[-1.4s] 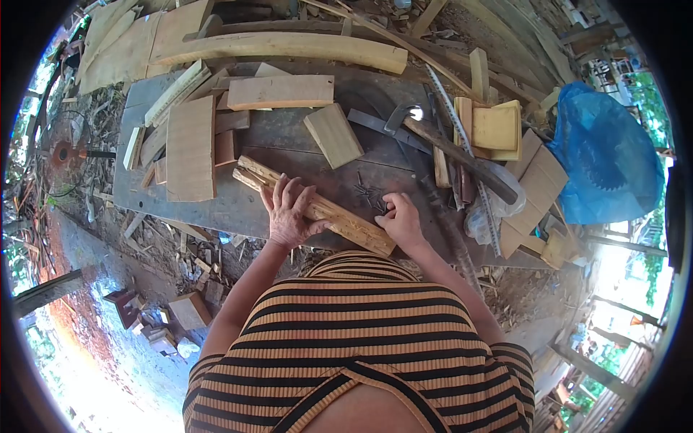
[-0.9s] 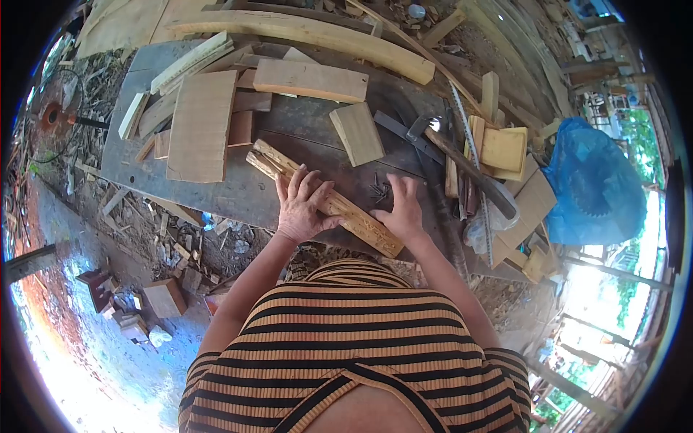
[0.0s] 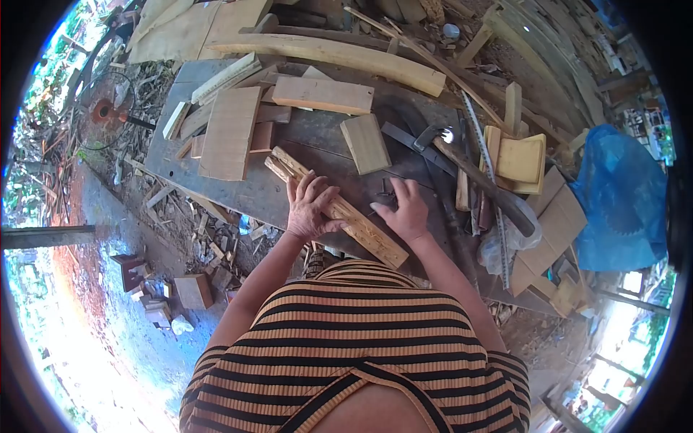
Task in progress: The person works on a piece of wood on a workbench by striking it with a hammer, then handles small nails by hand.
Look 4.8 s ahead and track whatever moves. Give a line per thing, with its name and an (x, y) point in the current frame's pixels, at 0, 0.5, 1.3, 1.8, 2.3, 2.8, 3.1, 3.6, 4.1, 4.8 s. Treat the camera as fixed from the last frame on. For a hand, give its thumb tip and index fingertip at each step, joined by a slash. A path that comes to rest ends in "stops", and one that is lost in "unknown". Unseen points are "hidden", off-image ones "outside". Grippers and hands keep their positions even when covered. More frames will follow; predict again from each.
bunch of small dark nails: (386, 195) (392, 192) (394, 193) (394, 196) (391, 193) (399, 196) (398, 202) (387, 198) (408, 204) (438, 212)
left hand: (347, 226)/(336, 189) (348, 227)/(334, 189) (349, 227)/(334, 190) (352, 216)/(340, 191) (368, 201)/(364, 198) (387, 196)/(382, 196) (375, 197)/(377, 188) (377, 207)/(388, 189) (364, 199)/(368, 190) (401, 216)/(397, 190)
right hand: (382, 202)/(390, 183) (389, 193)/(389, 189) (390, 192)/(394, 187) (397, 200)/(400, 194) (396, 196)/(396, 190) (405, 195)/(405, 183) (401, 210)/(407, 186) (395, 202)/(398, 195) (402, 192)/(404, 184) (446, 199)/(438, 198)

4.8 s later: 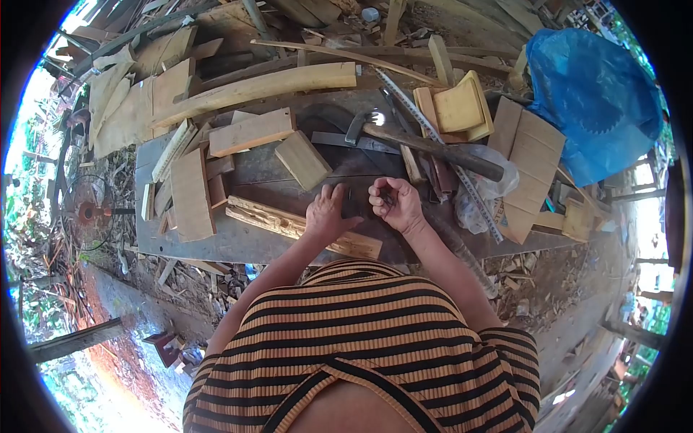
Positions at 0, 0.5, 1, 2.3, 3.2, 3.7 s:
bunch of small dark nails: (387, 196) (388, 212) (388, 213) (378, 212) (392, 219) (392, 220)
left hand: (357, 214)/(344, 191) (348, 202)/(345, 196) (351, 202)/(345, 199) (326, 183)/(325, 175) (326, 192)/(327, 178) (343, 190)/(339, 181)
right hand: (389, 180)/(380, 183) (380, 194)/(373, 197) (383, 196)/(376, 195) (379, 190)/(368, 199) (390, 197)/(381, 211) (389, 200)/(381, 213)

